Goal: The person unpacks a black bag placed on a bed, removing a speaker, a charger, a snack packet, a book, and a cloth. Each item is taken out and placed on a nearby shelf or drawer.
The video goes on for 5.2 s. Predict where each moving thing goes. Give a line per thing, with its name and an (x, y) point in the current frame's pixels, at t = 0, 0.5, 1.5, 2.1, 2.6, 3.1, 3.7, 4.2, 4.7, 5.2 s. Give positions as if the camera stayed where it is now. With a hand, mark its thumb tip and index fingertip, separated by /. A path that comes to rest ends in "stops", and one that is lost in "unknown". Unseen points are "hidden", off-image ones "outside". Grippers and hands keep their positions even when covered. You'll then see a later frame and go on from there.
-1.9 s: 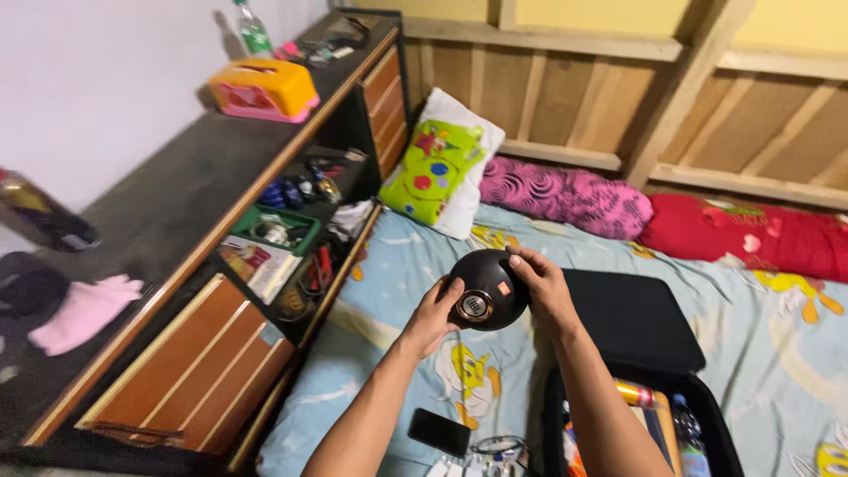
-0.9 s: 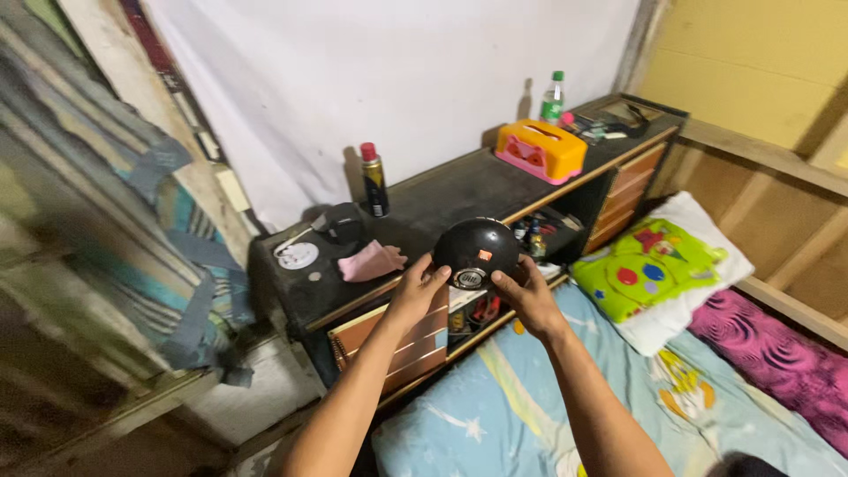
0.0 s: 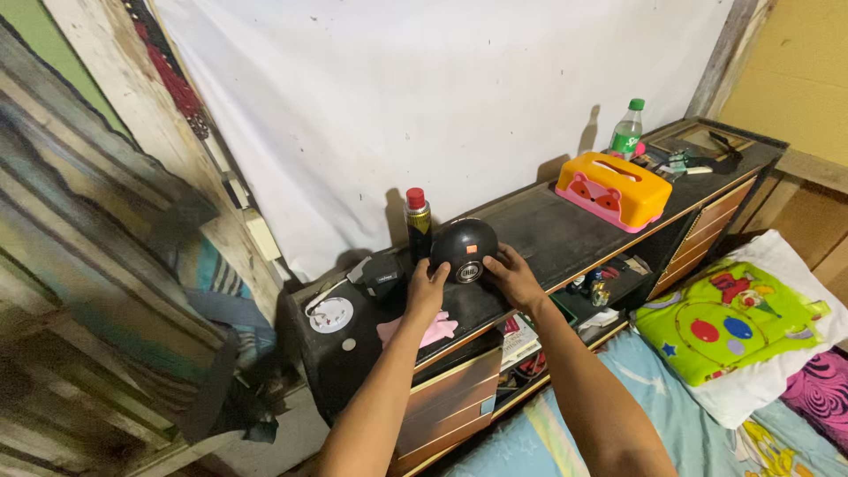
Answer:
left hand: (447, 264)/(437, 260) (444, 269)/(430, 267) (440, 283)/(424, 266) (422, 318)/(416, 315) (472, 308)/(463, 302) (685, 441)/(684, 430) outside outside outside outside
right hand: (486, 256)/(490, 243) (479, 258)/(484, 239) (491, 257)/(506, 242) (498, 270)/(507, 257) (539, 294)/(542, 285) outside outside outside outside outside

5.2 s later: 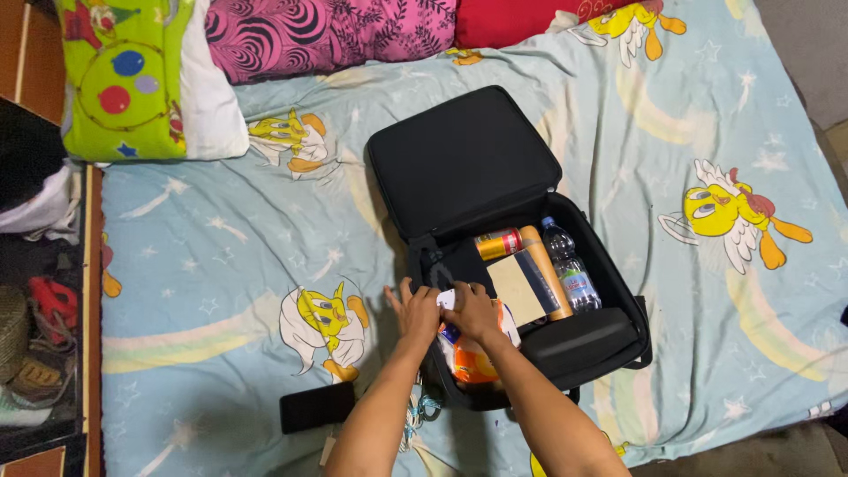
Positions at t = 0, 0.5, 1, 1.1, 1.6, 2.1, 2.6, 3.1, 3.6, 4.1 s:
white charger: (447, 299) (442, 292) (413, 335) (376, 355) outside outside outside outside outside outside
left hand: (435, 309)/(436, 297) (435, 289)/(425, 265) (396, 320)/(383, 276) (356, 331)/(341, 293) outside outside outside outside outside outside
right hand: (442, 313)/(457, 282) (445, 291)/(457, 262) (439, 256)/(420, 288) (409, 267)/(394, 290) (87, 381)/(63, 337) outside outside outside outside outside

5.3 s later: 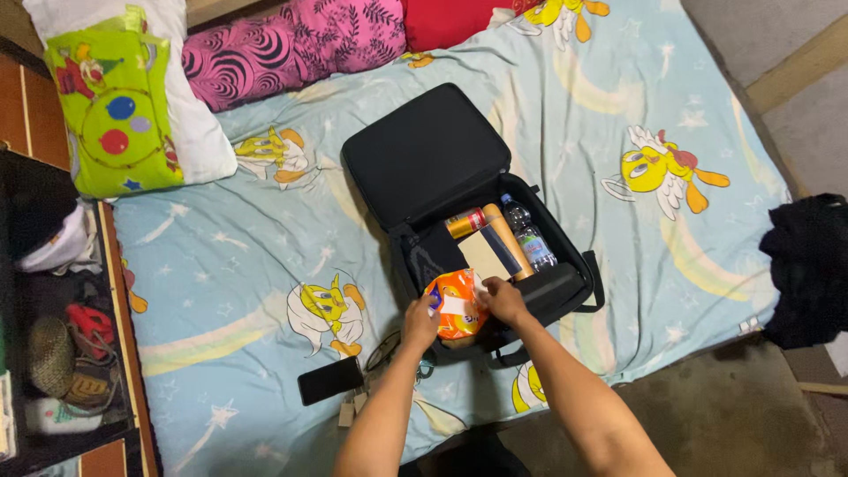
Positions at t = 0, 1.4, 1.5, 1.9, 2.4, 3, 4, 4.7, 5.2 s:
orange snack packet: (456, 303) (371, 283) (355, 274) (265, 293) outside outside outside outside outside
left hand: (438, 313)/(435, 299) (346, 273)/(345, 270) (331, 274)/(337, 268) (240, 288)/(226, 265) outside outside outside outside outside
right hand: (480, 293)/(485, 282) (405, 246)/(402, 228) (388, 247)/(384, 228) (326, 250)/(353, 180) (89, 309)/(71, 243) outside outside outside (201, 191)/(200, 182)

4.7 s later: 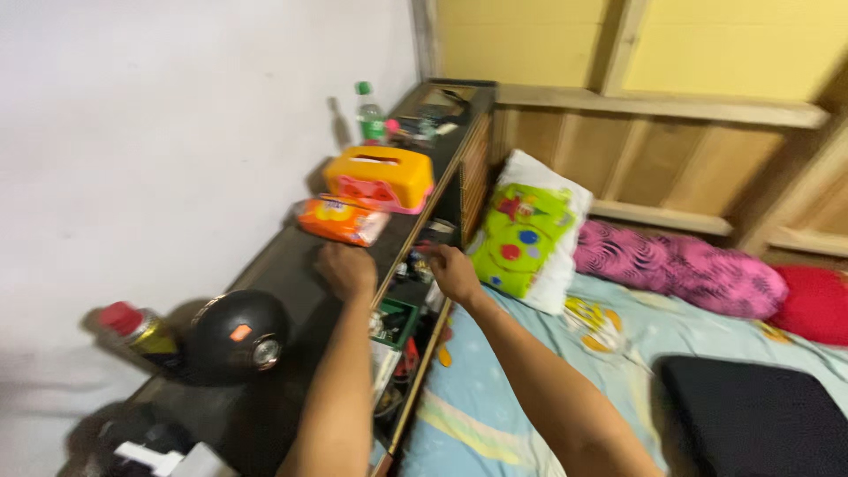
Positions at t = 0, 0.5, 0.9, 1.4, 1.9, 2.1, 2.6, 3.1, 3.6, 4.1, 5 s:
left hand: (354, 245)/(347, 246) (457, 284)/(448, 271) (639, 382)/(634, 369) outside outside outside outside outside outside outside outside
right hand: (434, 260)/(432, 252) (622, 325)/(618, 317) (803, 471)/(798, 459) outside outside outside outside outside outside outside outside

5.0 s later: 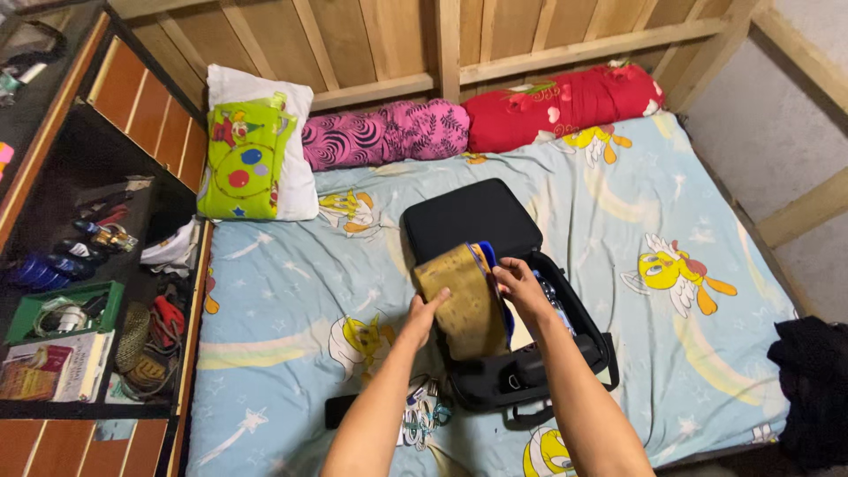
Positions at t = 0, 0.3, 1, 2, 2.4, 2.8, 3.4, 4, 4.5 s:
mustard cloth with blue fringe: (462, 301) (437, 261) (386, 238) (200, 309) (163, 318) (173, 318) (141, 369) (127, 413) (168, 395)
brown striped cabinet door: (80, 450) (80, 450) (80, 450) (80, 450) outside outside hidden hidden hidden
left hand: (445, 292)/(435, 290) (411, 253)/(414, 246) (353, 242)/(370, 236) (169, 318)/(157, 315) (91, 386)/(36, 368) (99, 376)/(88, 376) (81, 417)/(121, 431) (87, 448)/(94, 432) (156, 471)/(155, 458)
right hand: (497, 270)/(501, 263) (490, 274)/(487, 276) (443, 217)/(420, 222) (212, 296)/(211, 282) (186, 300)/(183, 293) (193, 299)/(191, 293) (155, 365)/(160, 337) (125, 378)/(94, 360) (123, 324)/(117, 317)

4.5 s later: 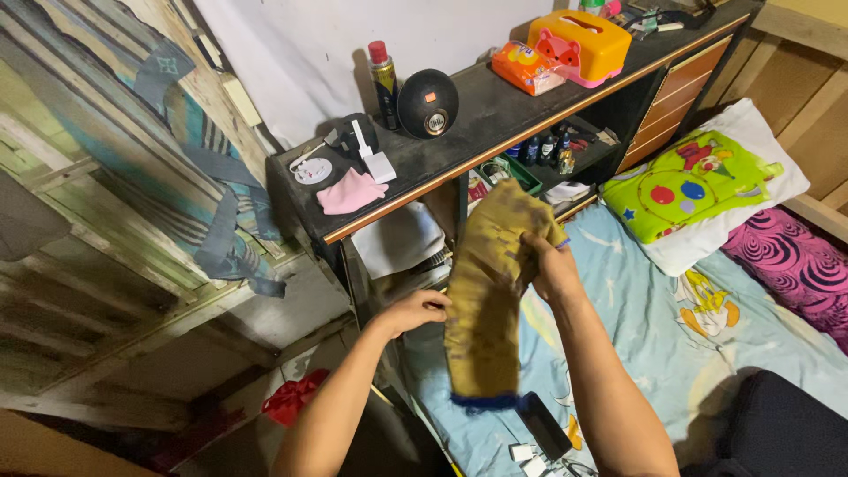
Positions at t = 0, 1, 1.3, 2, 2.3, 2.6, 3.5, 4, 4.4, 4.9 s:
mustard cloth with blue fringe: (493, 291) (496, 277) (497, 267) (451, 270) (464, 278) (449, 294) (453, 294) (429, 274) (398, 263) (391, 258)
brown striped cabinet door: (371, 318) (371, 318) (371, 318) (371, 318) (371, 318) (371, 318) (332, 315) (324, 349) stops
left hand: (441, 316)/(442, 306) (439, 286)/(456, 283) (431, 266)/(447, 275) (425, 244)/(443, 252) (438, 250)/(430, 245) (449, 265)/(431, 246) (397, 288)/(373, 280) (392, 305)/(385, 305) (370, 295)/(357, 301) (362, 281)/(350, 283)
right hand: (525, 233)/(526, 226) (578, 236)/(563, 218) (556, 255)/(562, 225) (449, 293)/(461, 244) (487, 253)/(477, 245) (488, 268)/(471, 261) (470, 284)/(471, 276) (445, 266)/(442, 261) (410, 260)/(414, 252) (410, 250)/(410, 245)

